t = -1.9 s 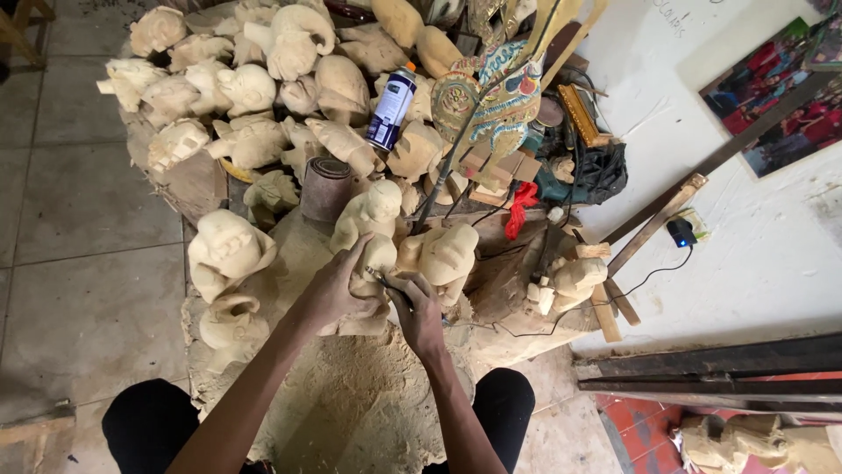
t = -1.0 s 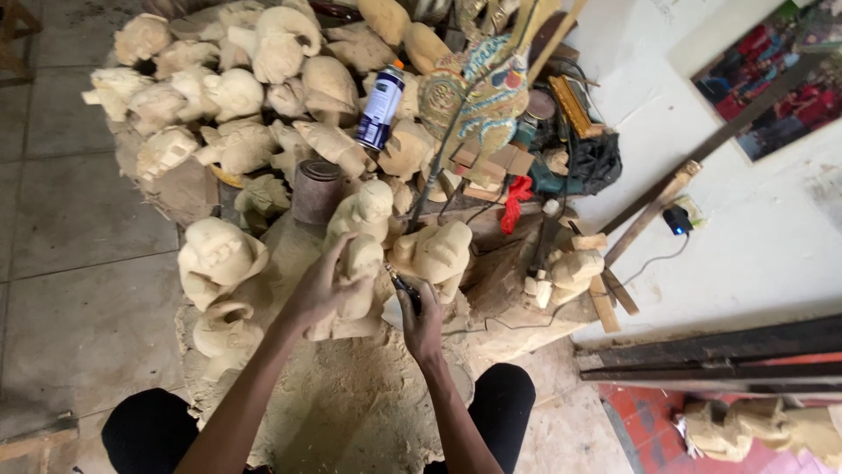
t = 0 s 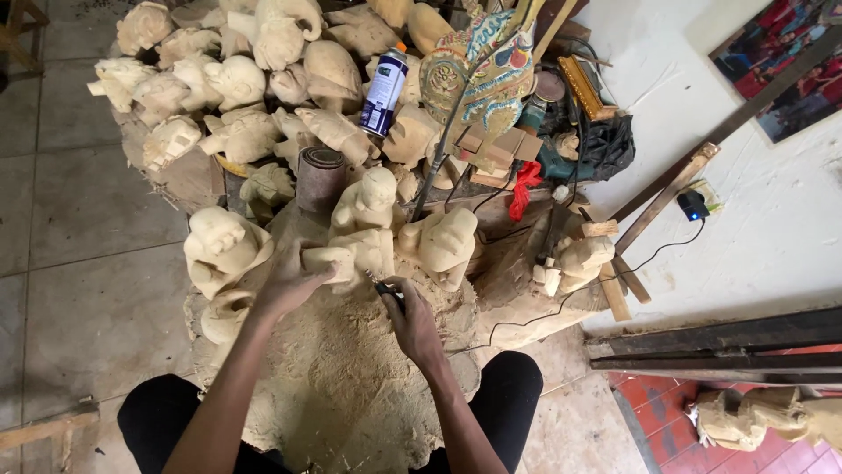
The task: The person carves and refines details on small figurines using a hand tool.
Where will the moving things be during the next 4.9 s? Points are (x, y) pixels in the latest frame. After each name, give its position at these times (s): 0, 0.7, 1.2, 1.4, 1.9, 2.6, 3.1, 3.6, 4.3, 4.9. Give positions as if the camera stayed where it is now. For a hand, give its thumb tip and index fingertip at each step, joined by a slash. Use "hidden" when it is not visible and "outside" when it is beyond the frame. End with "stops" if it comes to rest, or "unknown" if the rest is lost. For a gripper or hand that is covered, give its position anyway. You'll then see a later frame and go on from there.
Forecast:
pale wooden figurine: (353, 258) (354, 275) (360, 278) (359, 277) stops
black corded rotary carving tool: (387, 291) (397, 289) (397, 301) (393, 306) (389, 310) (388, 311) (387, 312) (386, 314) (388, 316) (389, 323)
left hand: (344, 266)/(326, 247) (355, 306)/(334, 260) (363, 331)/(358, 264) (363, 326)/(359, 267) (374, 323)/(359, 267) (369, 319)/(359, 269) (365, 322)/(356, 268) stops
right hand: (383, 298)/(383, 284) (395, 292)/(394, 276) (386, 307)/(382, 288) (383, 313)/(377, 298) (379, 312)/(373, 305) (381, 314)/(378, 313) (380, 316)/(378, 315) (381, 318)/(376, 316) (379, 320)/(375, 318) (383, 325)/(374, 316)

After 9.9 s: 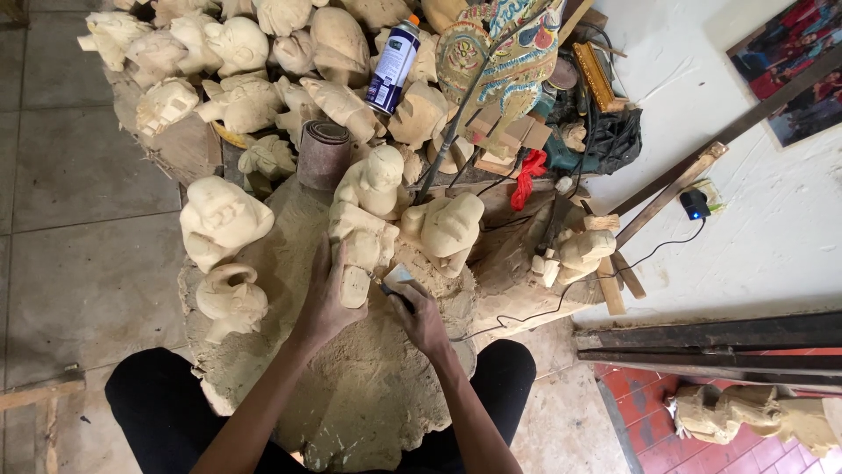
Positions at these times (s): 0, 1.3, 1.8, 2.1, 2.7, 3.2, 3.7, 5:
black corded rotary carving tool: (396, 295) (384, 306) (389, 308) (390, 307) (381, 294) (382, 294) (385, 306) (409, 281)
left hand: (364, 305)/(344, 241) (366, 305)/(344, 240) (363, 304)/(343, 239) (362, 303)/(344, 240) (366, 307)/(348, 240) (364, 307)/(347, 242) (365, 305)/(349, 241) (350, 302)/(364, 249)
right hand: (390, 297)/(386, 292) (377, 308)/(368, 299) (380, 311)/(375, 302) (382, 311)/(376, 301) (376, 298)/(369, 287) (374, 297)/(367, 284) (378, 310)/(369, 299) (404, 285)/(403, 269)

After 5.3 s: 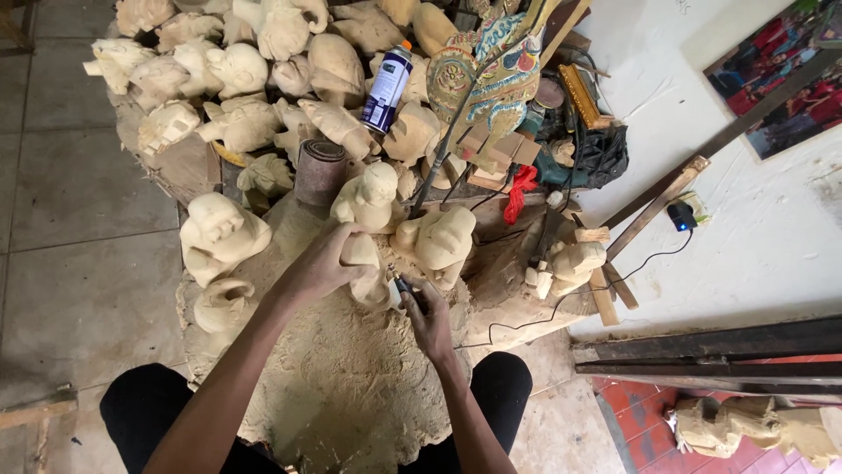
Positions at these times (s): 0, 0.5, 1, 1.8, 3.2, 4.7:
black corded rotary carving tool: (405, 288) (407, 283) (399, 279) (399, 273) (389, 270) (391, 272)
right hand: (401, 291)/(400, 273) (401, 286)/(401, 268) (391, 281)/(390, 269) (395, 276)/(398, 257) (385, 273)/(384, 263) (386, 277)/(383, 264)

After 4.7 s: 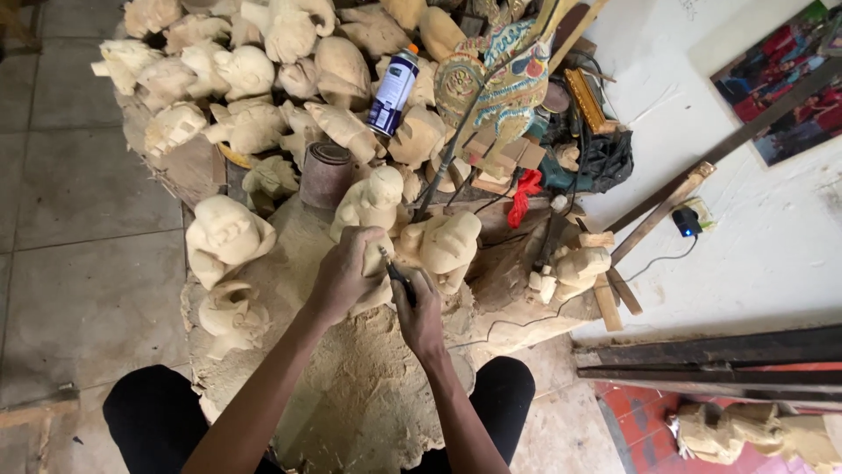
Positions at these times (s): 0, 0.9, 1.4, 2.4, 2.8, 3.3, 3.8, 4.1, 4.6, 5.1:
pale wooden figurine: (375, 269) (374, 271) (375, 269) (367, 267) (365, 286) (371, 281) (372, 279) stops
left hand: (384, 277)/(381, 233) (389, 277)/(381, 235) (381, 282)/(382, 235) (381, 269)/(380, 214) (380, 289)/(382, 232) (387, 287)/(377, 226) (386, 288)/(381, 227) (382, 295)/(370, 223) (383, 301)/(368, 221) (380, 303)/(365, 222)
right hand: (392, 279)/(390, 266) (399, 278)/(396, 266) (383, 285)/(383, 274) (405, 274)/(409, 260) (403, 277)/(405, 265) (401, 279)/(404, 270) (398, 284)/(398, 274) (397, 286)/(396, 276) stops

